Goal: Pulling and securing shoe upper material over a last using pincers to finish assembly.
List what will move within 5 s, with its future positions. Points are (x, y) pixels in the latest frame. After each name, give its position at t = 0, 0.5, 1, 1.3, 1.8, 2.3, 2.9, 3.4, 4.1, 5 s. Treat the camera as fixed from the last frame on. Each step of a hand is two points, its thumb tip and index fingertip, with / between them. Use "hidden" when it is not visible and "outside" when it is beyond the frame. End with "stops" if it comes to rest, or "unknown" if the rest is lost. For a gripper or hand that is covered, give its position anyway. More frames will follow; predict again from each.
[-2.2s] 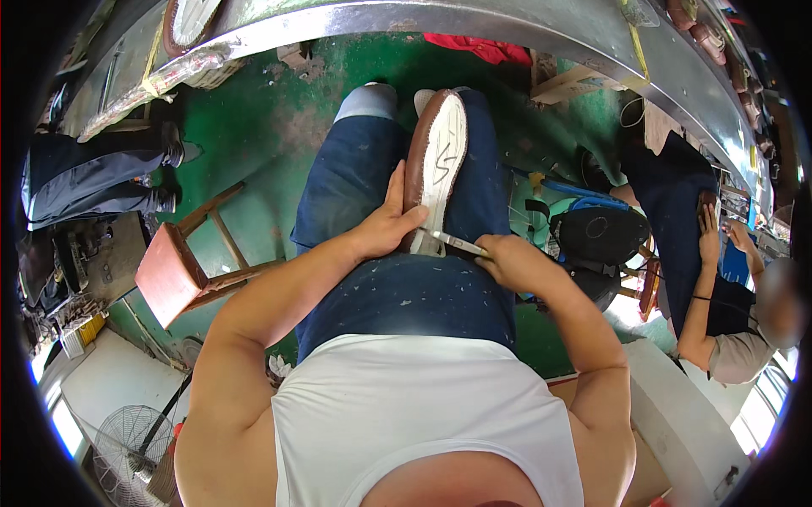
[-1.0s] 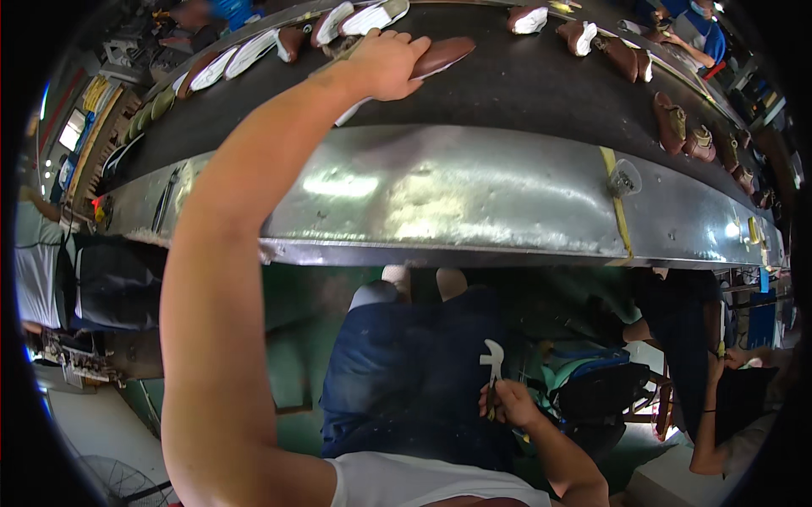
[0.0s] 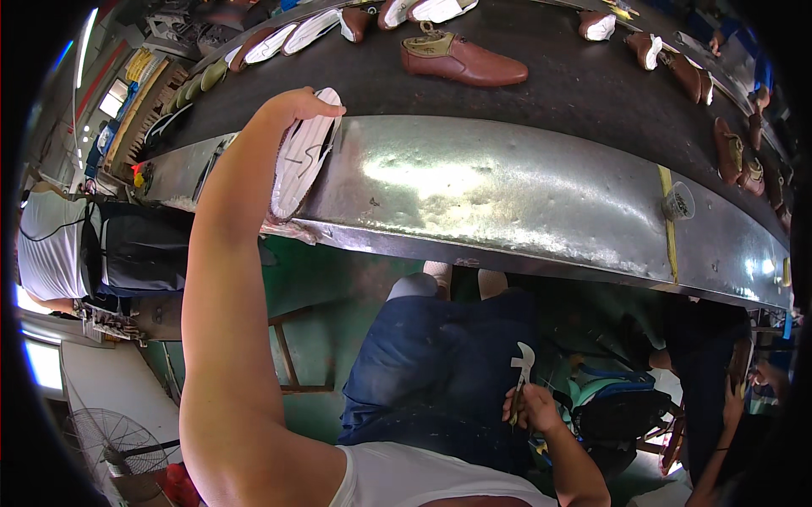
metal lasting pincers: (521, 376) (520, 376) (512, 369) (483, 342) (471, 377) (457, 359) (463, 353) (465, 343) (510, 366) (389, 435)
brown leather shoe on last: (304, 155) (303, 155) (402, 344) (438, 378) (422, 381) (429, 376) (435, 371) (436, 371) (470, 365) (500, 358)
left hand: (339, 111)/(312, 97) (328, 107)/(319, 100) (397, 298)/(391, 248) (437, 372)/(437, 318) (421, 346)/(421, 309) (423, 340)/(426, 308) (428, 330)/(431, 303) (428, 345)/(428, 304) (442, 389)/(469, 345) (474, 408)/(473, 349)
right hand: (528, 383)/(508, 396) (528, 382)/(507, 397) (483, 408)/(503, 385) (437, 390)/(470, 354) (464, 407)/(469, 394) (455, 386)/(464, 389) (475, 384)/(488, 379) (457, 371)/(477, 364) (490, 397)/(500, 384) (435, 441)/(420, 422)

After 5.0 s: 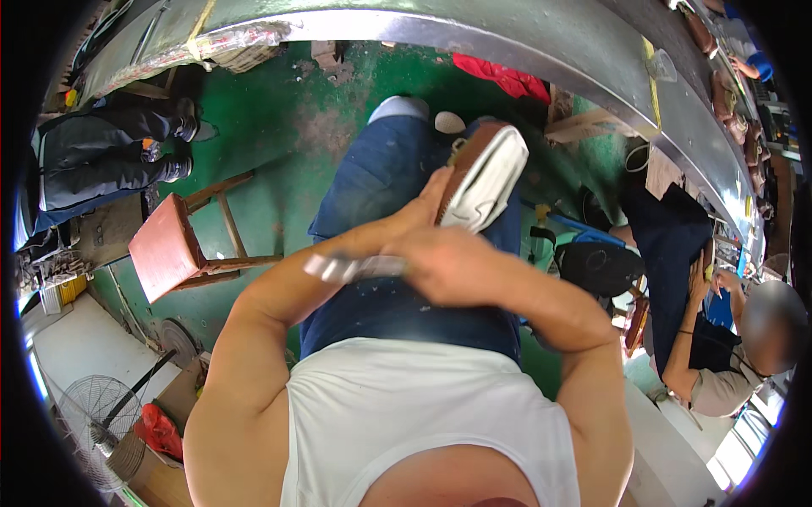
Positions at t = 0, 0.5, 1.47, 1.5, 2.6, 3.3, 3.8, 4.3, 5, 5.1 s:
metal lasting pincers: (368, 267) (466, 207) (461, 209) (463, 204) (475, 153) (488, 207) (519, 217) (488, 192) (474, 192) (475, 190)
brown leather shoe on last: (480, 180) (458, 184) (453, 174) (453, 173) (454, 177) (463, 161) (457, 165) (459, 189) (449, 184) (448, 183)
left hand: (457, 234)/(452, 165) (441, 234)/(434, 165) (410, 158)/(424, 158) (412, 160)/(423, 160) (446, 204)/(438, 164) (431, 217)/(423, 155) (499, 85)/(484, 91) (444, 148)/(462, 155) (451, 149)/(453, 148) (452, 148)/(452, 148)
right hand: (425, 268)/(405, 244) (498, 222)/(492, 201) (470, 233)/(477, 215) (478, 228)/(484, 210) (481, 171)/(495, 179) (479, 240)/(483, 233) (508, 245)/(507, 230) (507, 225)/(513, 195) (475, 215)/(485, 219) (477, 216)/(486, 221)

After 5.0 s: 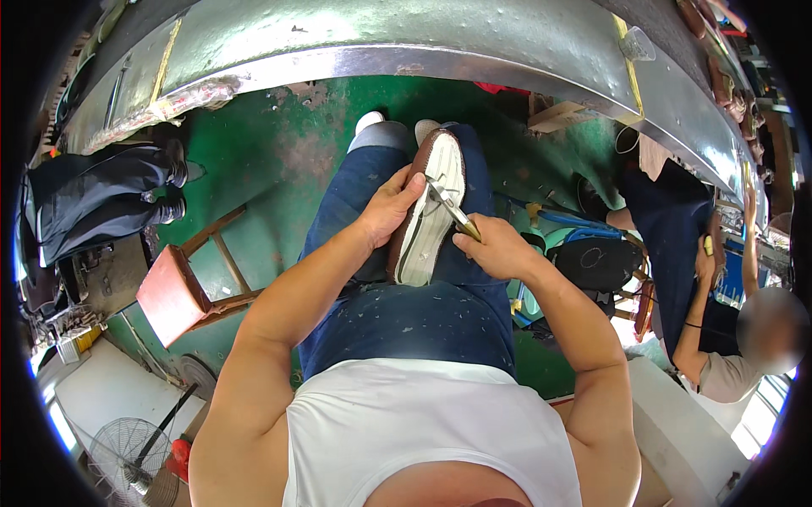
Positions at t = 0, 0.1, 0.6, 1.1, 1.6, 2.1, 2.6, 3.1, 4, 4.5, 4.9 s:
metal lasting pincers: (454, 212) (455, 210) (459, 216) (469, 174) (475, 231) (456, 228) (446, 235) (450, 237) (465, 252) (449, 255) (448, 270)
left hand: (424, 173)/(429, 167) (425, 171)/(429, 166) (442, 172)/(436, 162) (455, 182)/(441, 171) (460, 182)/(450, 171) (460, 184)/(454, 175) (463, 184)/(454, 172) (454, 179)/(446, 169) (453, 214)/(436, 170) stops
right hand: (457, 237)/(468, 237) (459, 237)/(469, 239) (449, 236)/(444, 245) (486, 187)/(484, 202) (489, 258)/(492, 257) (489, 255)/(489, 234) (490, 243)/(482, 214) (459, 259)/(464, 246) (484, 275)/(489, 269) (470, 275)/(470, 259) (466, 289)/(471, 280)

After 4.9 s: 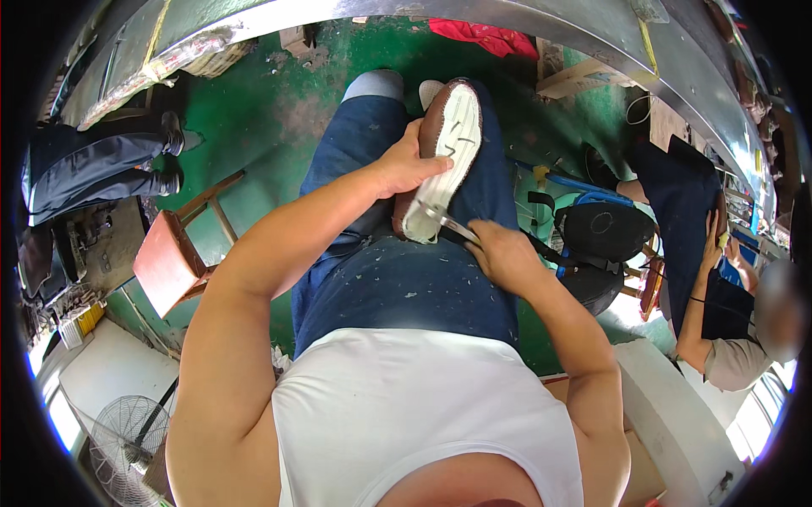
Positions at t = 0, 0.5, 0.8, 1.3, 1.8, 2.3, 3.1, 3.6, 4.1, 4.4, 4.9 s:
metal lasting pincers: (450, 224) (450, 248) (471, 233) (482, 131) outside outside outside outside outside outside (566, 88)
brown leather shoe on last: (439, 161) (444, 160) (443, 161) (443, 163) (380, 30) hidden outside stops
brown leather shoe on last: hidden hidden hidden hidden hidden hidden hidden hidden outside (382, 145) (425, 156)
left hand: (453, 166)/(433, 122) (436, 192)/(407, 136) (424, 226)/(400, 148) (446, 175)/(424, 133) outside unknown
right hand: (470, 245)/(475, 237) (483, 260)/(483, 256) (485, 259)/(491, 253) (491, 152)/(499, 162) outside outside outside outside outside outside (557, 128)/(570, 102)

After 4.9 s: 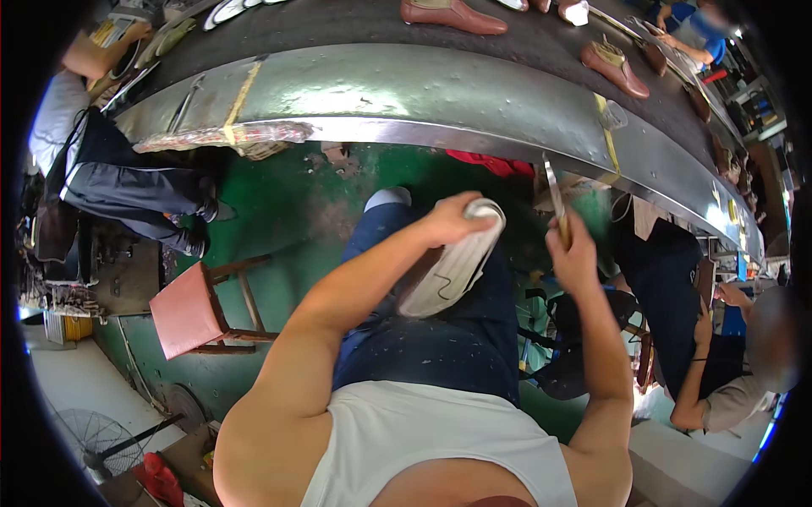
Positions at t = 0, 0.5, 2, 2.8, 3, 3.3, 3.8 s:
metal lasting pincers: (557, 203) (481, 260) (490, 245) (474, 282) (473, 281) (465, 289) (481, 255)
left hand: (494, 228)/(482, 197) (446, 225)/(450, 190) (442, 262)/(454, 233) (433, 296)/(430, 250) (437, 292)/(433, 250) (430, 247)/(433, 245) (450, 257)/(449, 229)
right hand: (551, 234)/(560, 213) (484, 293)/(472, 287) (475, 274)/(491, 259) (513, 305)/(501, 273) (507, 303)/(498, 273) (483, 313)/(487, 297) (494, 282)/(498, 262)

